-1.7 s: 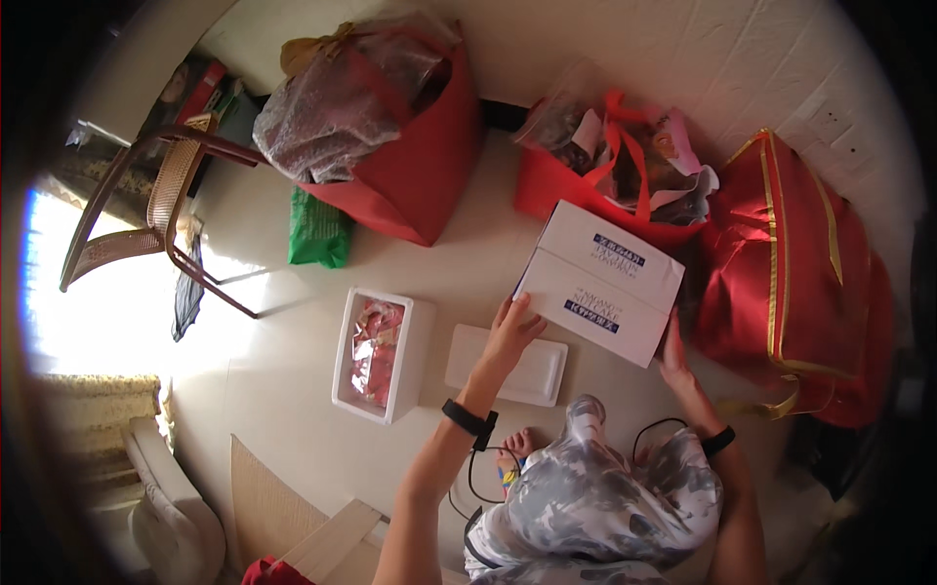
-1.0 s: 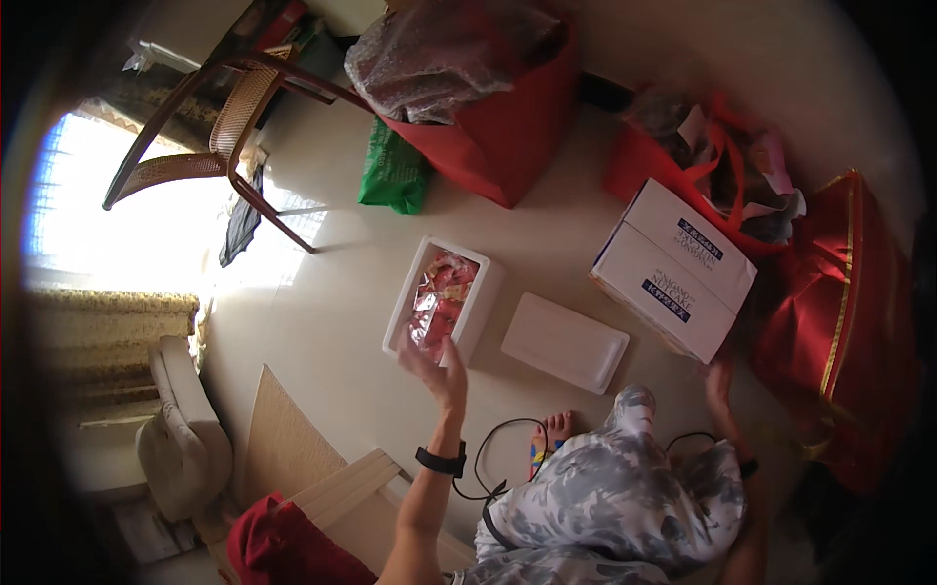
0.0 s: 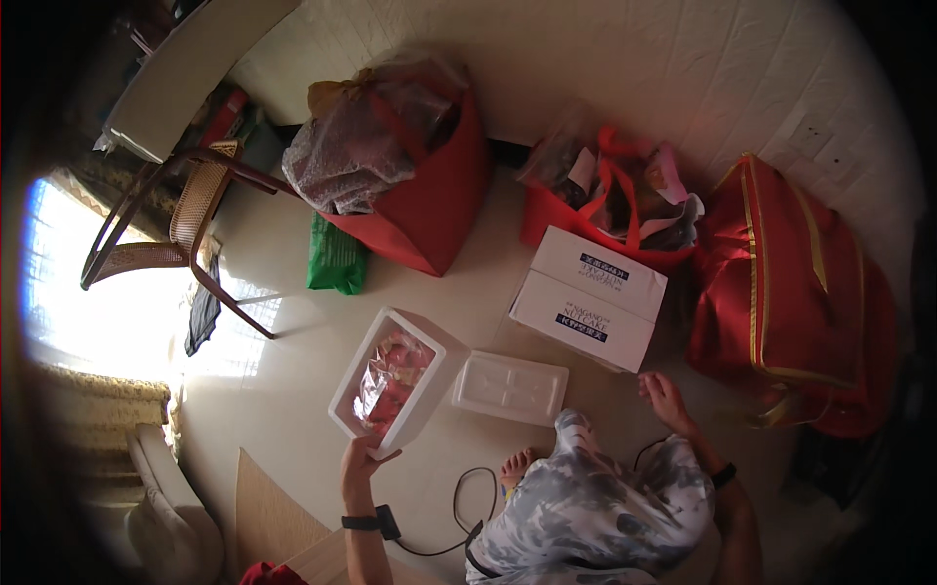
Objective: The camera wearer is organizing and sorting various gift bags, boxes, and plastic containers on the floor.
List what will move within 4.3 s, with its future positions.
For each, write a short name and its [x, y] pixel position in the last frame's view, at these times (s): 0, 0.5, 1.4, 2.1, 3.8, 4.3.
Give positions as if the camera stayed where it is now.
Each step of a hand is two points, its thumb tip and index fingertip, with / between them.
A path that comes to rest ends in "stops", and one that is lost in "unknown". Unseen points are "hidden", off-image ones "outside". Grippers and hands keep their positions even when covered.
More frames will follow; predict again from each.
white foam box of red packets: [392, 382] [518, 275] [601, 287] [599, 293] [587, 340] [587, 340]
white foam lid: [509, 388] [509, 388] [509, 388] [509, 388] [387, 342] [599, 305]
left hand: [368, 434]/[375, 432] [420, 310]/[432, 311] [504, 249]/[519, 245] [499, 329]/[500, 317] [343, 363]/[330, 350] [515, 277]/[488, 219]
right hand: [648, 378]/[642, 382] [661, 346]/[654, 341] [677, 329]/[645, 325] [666, 319]/[637, 306] [602, 423]/[586, 416] [731, 281]/[708, 251]

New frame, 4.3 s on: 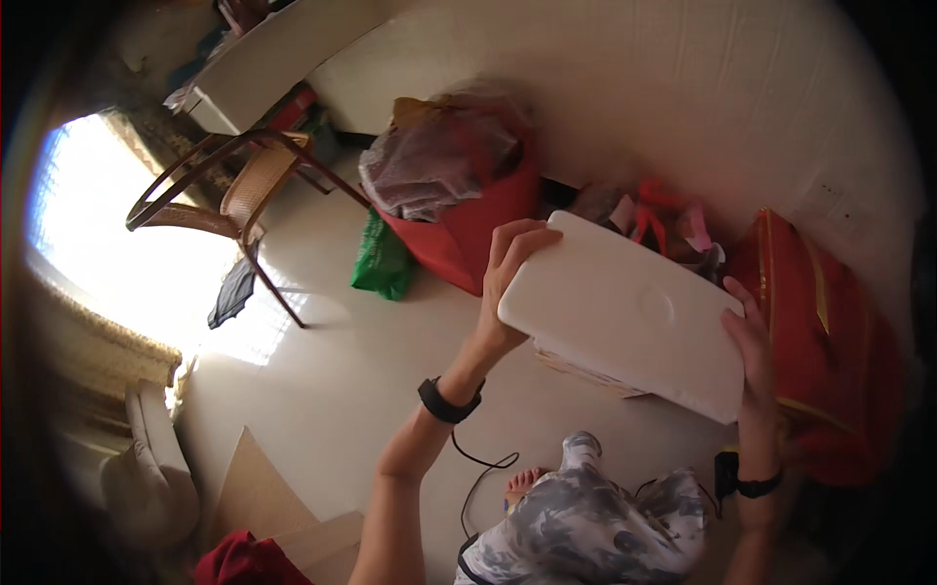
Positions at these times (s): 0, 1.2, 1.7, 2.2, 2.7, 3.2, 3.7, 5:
white and blue nutcake carton: [574, 367] hidden hidden hidden hidden hidden [554, 333] [536, 325]
white foam box of red packets: [608, 369] [608, 369] [608, 369] [613, 372] [528, 328] [518, 327] [522, 336] [510, 315]
white foam lid: [627, 313] [628, 296] [622, 298] [626, 312] [529, 313] [517, 313] [484, 310] [464, 289]
small red tote bag of packets: [654, 222] [654, 222] [654, 222] [654, 222] [654, 222] [654, 222] [654, 222] [651, 242]
left hand: [560, 287]/[546, 235] [573, 327]/[554, 239] [560, 340]/[531, 257] [523, 344]/[527, 343] [479, 333]/[495, 328] [522, 381]/[544, 381] [476, 369]/[501, 363] [493, 355]/[524, 350]
right hand: [736, 306]/[718, 283] [700, 296]/[698, 274] [727, 303]/[711, 280] [667, 354]/[650, 347] [583, 382]/[571, 377] [584, 379]/[596, 339] [618, 329]/[624, 306] [590, 273]/[595, 257]

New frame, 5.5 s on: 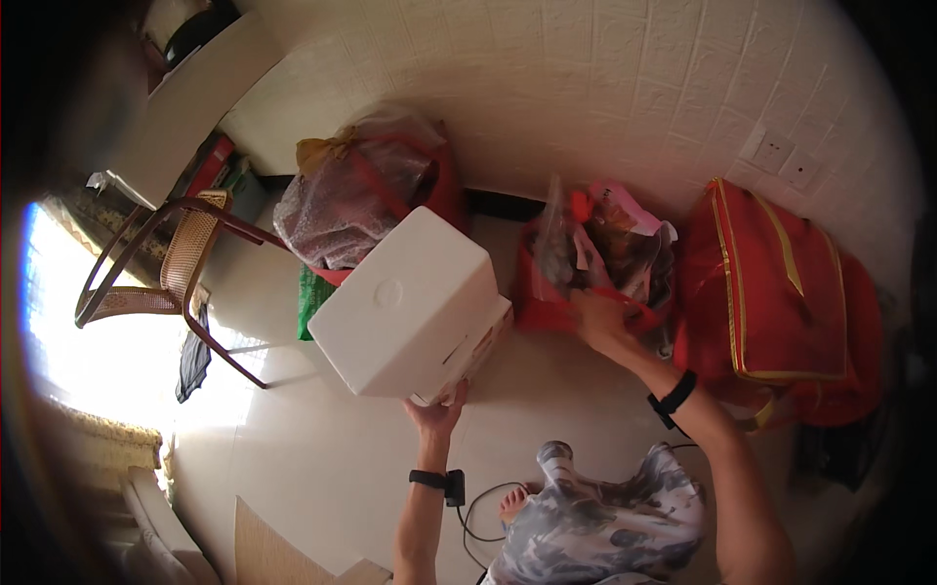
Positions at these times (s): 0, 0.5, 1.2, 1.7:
white and blue nutcake carton: [476, 339] [485, 324] [507, 306] [518, 305]
tan cardboard carton: [483, 358] [492, 338] [513, 327] [521, 329]
white foam box of red packets: [436, 333] [443, 319] [479, 296] [495, 297]
white foam lid: [395, 295] [407, 279] [445, 250] [464, 254]
small red tote bag of packets: [596, 263] [599, 295] [598, 302] [601, 291]
left hand: [402, 387]/[445, 378] [431, 369]/[463, 361] [444, 366]/[451, 382] [427, 341]/[433, 340]
right hand: [576, 312]/[579, 306] [622, 375]/[619, 371] [622, 388]/[623, 379] [502, 365]/[503, 351]

